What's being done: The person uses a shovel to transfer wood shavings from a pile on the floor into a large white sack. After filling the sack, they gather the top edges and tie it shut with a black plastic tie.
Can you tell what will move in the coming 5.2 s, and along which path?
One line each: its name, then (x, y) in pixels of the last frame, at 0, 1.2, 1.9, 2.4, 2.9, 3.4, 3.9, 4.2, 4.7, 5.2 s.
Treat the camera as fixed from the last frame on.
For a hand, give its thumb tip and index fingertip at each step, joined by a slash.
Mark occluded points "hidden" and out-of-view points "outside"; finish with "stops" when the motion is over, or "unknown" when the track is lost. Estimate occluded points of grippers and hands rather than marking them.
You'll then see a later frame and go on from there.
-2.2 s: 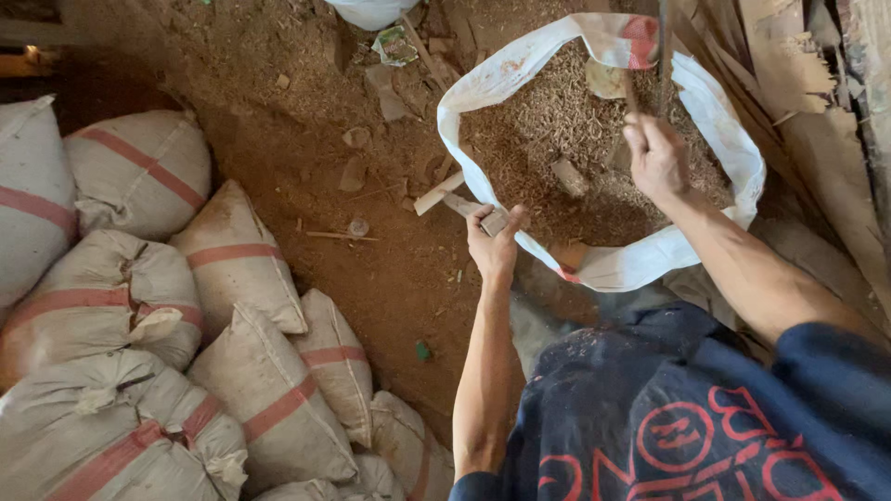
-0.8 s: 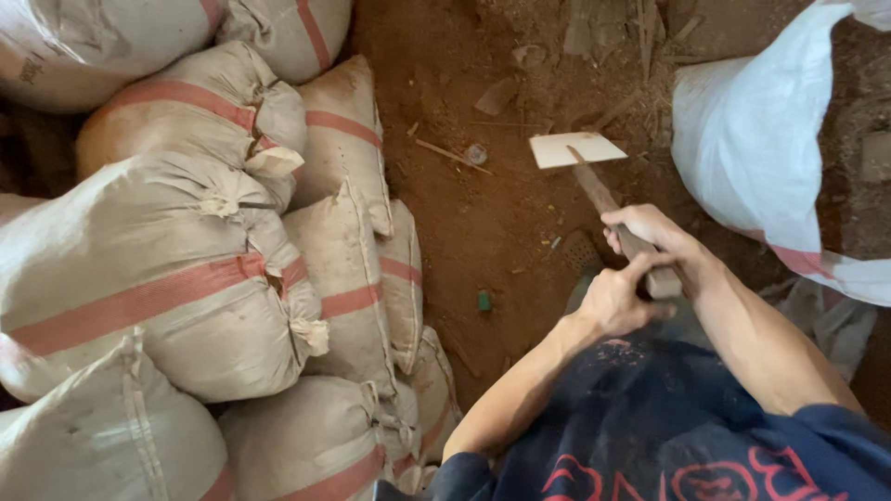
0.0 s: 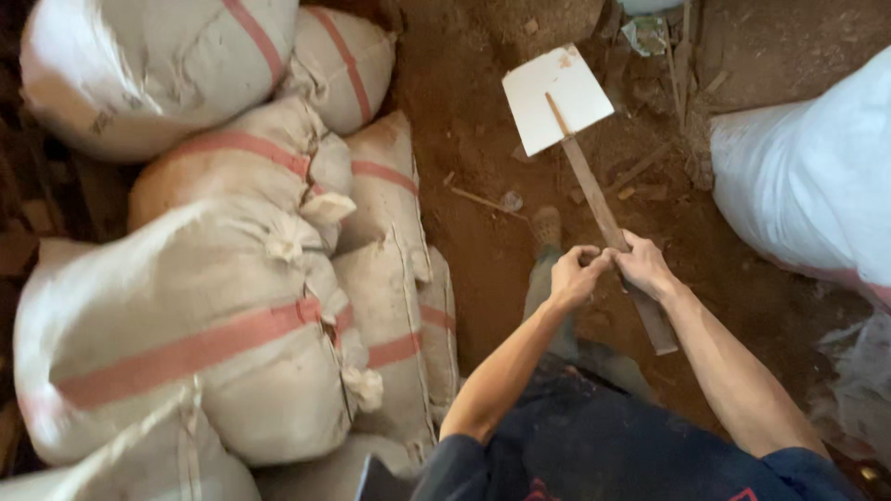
shovel with white blade and wooden handle: (588, 181) (596, 184) (524, 223) (529, 237) (495, 176) (487, 180) (479, 173) (483, 176) (529, 204) (664, 302)
left hand: (608, 258)/(595, 253) (575, 248)/(569, 248) (533, 317)/(529, 315) (525, 299)/(522, 298) (509, 233)/(506, 234) (489, 212)/(487, 216) (483, 205)/(481, 209) (485, 207)/(483, 209) (506, 261)/(502, 261) (551, 276)/(546, 269)
right hand: (609, 250)/(609, 240) (629, 245)/(647, 239) (545, 267)/(552, 267) (542, 290)/(553, 289) (517, 214)/(526, 209) (503, 207)/(511, 205) (484, 183)/(493, 199) (493, 191)/(501, 200) (544, 220)/(552, 228) (667, 340)/(665, 345)

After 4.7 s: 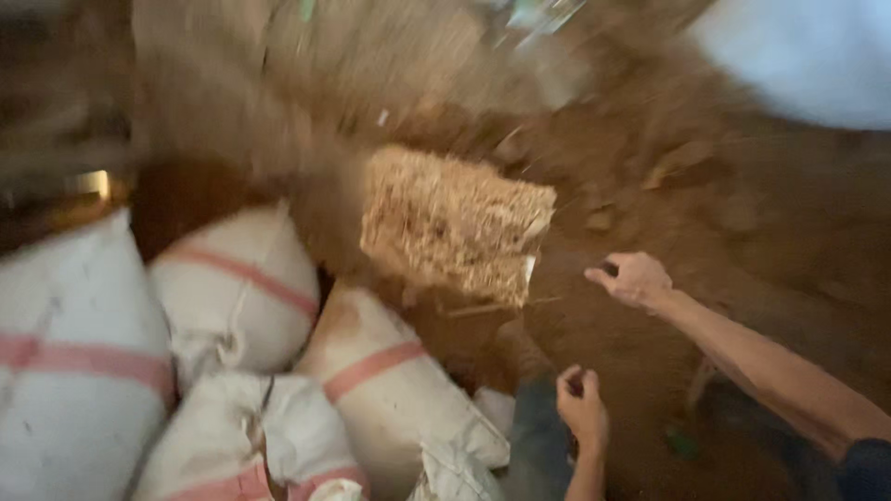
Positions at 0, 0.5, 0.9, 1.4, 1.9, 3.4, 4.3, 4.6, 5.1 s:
shovel with white blade and wooden handle: (550, 267) outside outside outside outside outside outside outside outside
large open white sack with red stripe: (807, 56) (807, 56) (807, 56) (807, 56) outside outside outside outside outside
left hand: (587, 370)/(580, 368) (695, 395)/(673, 381) outside outside/(867, 61) outside outside outside outside outside
right hand: (588, 277)/(605, 271) outside outside outside outside outside outside outside outside

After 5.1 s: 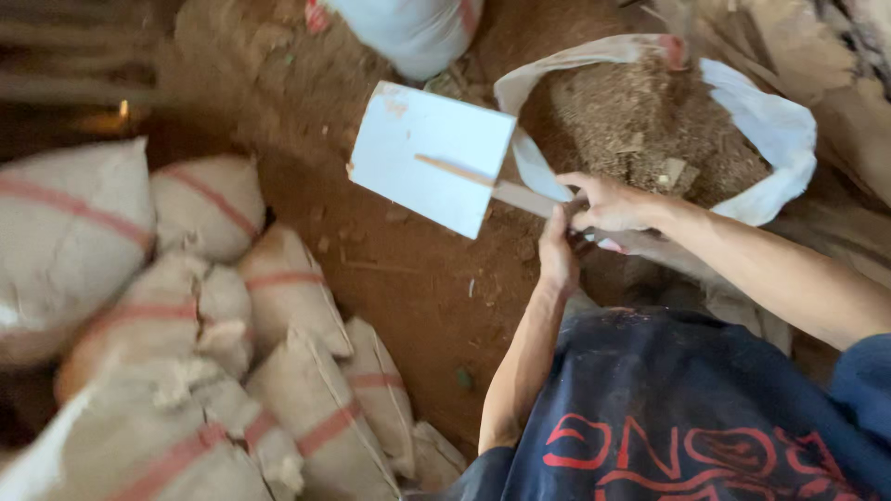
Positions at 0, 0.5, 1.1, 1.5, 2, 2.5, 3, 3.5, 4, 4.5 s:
shovel with white blade and wooden handle: (512, 195) (506, 238) (540, 166) (558, 164) (519, 199) (518, 210) (512, 206) (523, 207) (515, 209) (468, 251)
large open white sack with red stripe: (654, 132) (654, 132) (654, 132) (654, 132) (654, 132) (654, 132) (654, 132) (625, 146) (630, 116) (630, 116)
pale flat wooden stick: hidden hidden (691, 24) (651, 82) (802, 32) (682, 123) (557, 215) (555, 237) (582, 232) (550, 184)
left hand: (555, 211)/(579, 203) (549, 231)/(566, 228) (552, 166)/(553, 171) (561, 156)/(561, 159) (538, 197)/(543, 200) (544, 216)/(545, 215) (523, 207)/(540, 210) (531, 217)/(547, 224) (550, 206)/(564, 221) (505, 242)/(517, 247)
right hand: (578, 226)/(566, 182) (563, 269)/(557, 265) (702, 75)/(709, 68) (655, 66)/(657, 63) (788, 6)/(776, 10) (672, 114)/(668, 123) (567, 213)/(559, 208) (858, 73)/(849, 70) (643, 169)/(642, 180) (584, 239)/(592, 234)

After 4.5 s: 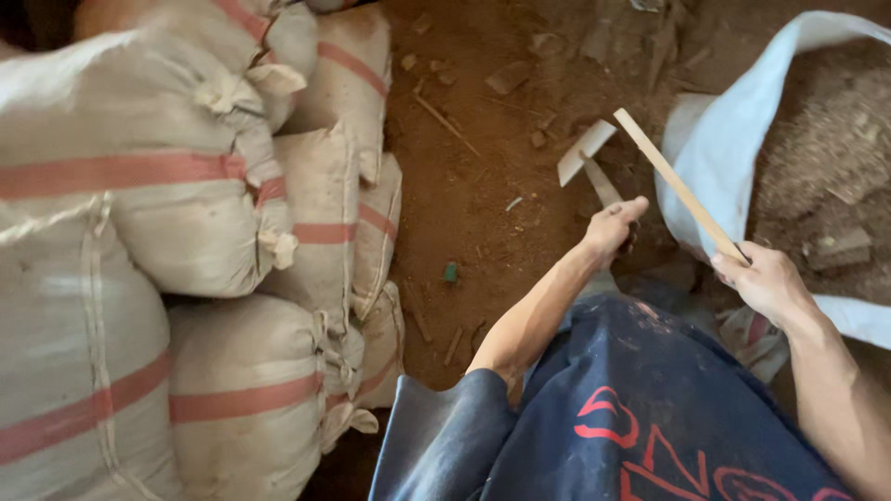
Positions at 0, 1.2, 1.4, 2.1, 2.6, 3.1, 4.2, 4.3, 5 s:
shovel with white blade and wooden handle: (599, 181) (482, 165) (453, 99) outside (473, 39) (469, 69) (469, 84) (476, 65) (483, 93)
pale flat wooden stick: (682, 191) (525, 121) stops
left hand: (642, 203)/(643, 216) (467, 296)/(485, 295) (390, 190)/(412, 193) (361, 68)/(368, 76) (442, 80)/(444, 90) (432, 92)/(432, 100) (424, 86)/(425, 92) (424, 86)/(425, 92) (421, 72)/(420, 80)
right hand: (716, 260)/(722, 262) (486, 230)/(483, 227) (448, 167)/(454, 163) (433, 54)/(447, 57) (466, 65)/(477, 78) (472, 94)/(483, 108) (460, 105)/(469, 119) (469, 87)/(479, 101) (477, 117)/(488, 127)

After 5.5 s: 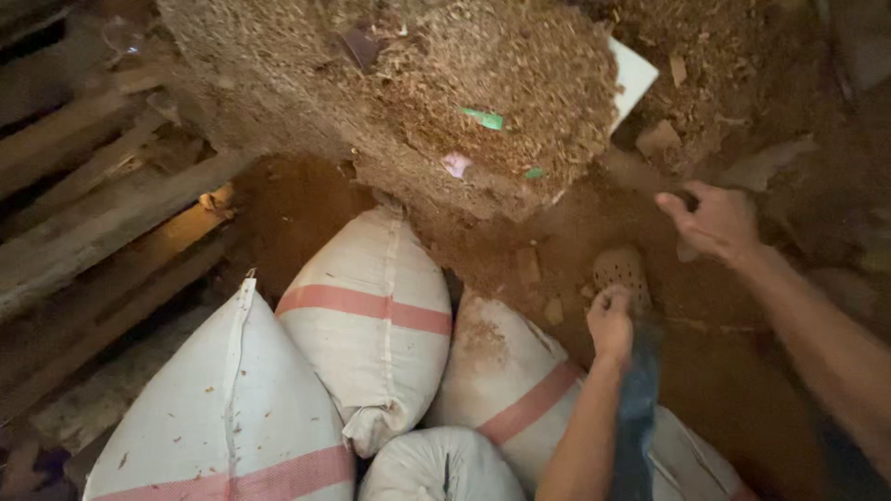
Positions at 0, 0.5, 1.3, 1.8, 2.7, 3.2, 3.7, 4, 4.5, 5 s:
shovel with white blade and wooden handle: (624, 167) (637, 129) outside hidden hidden outside outside (790, 228) (683, 173) (595, 161)
left hand: (623, 294)/(625, 291) (596, 313)/(598, 307) outside outside/(851, 499) outside outside outside outside (758, 288)/(752, 278) (674, 268)/(671, 262)
right hand: (660, 201)/(686, 184) (624, 160)/(641, 142) outside unknown

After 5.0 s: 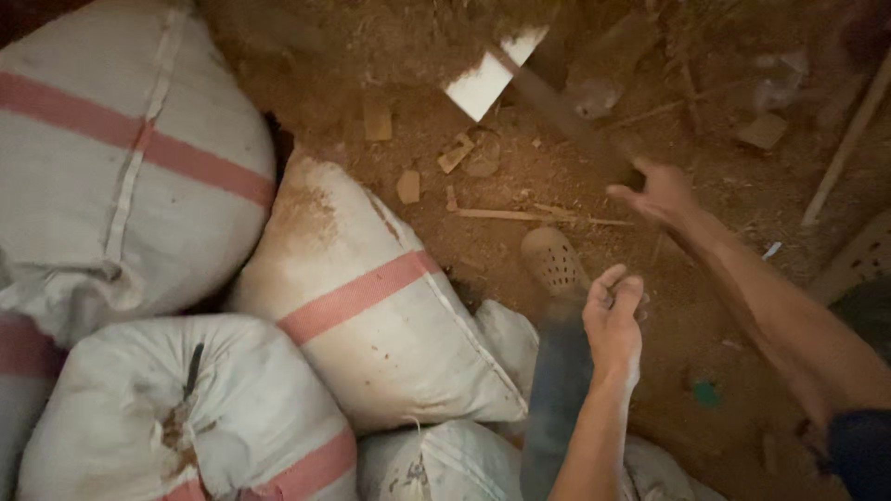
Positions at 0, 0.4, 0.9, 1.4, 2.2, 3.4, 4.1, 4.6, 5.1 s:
shovel with white blade and wooden handle: (546, 100) (529, 116) (538, 130) (530, 122) (560, 128) hidden hidden hidden hidden
left hand: (633, 277)/(625, 266) (615, 263)/(610, 253) (599, 250)/(596, 242) (574, 250)/(574, 240) (591, 249)/(587, 236) outside outside unknown
right hand: (611, 186)/(627, 152) (564, 160)/(584, 172) (571, 180)/(592, 178) (549, 151)/(580, 148) (554, 140)/(588, 143) unknown

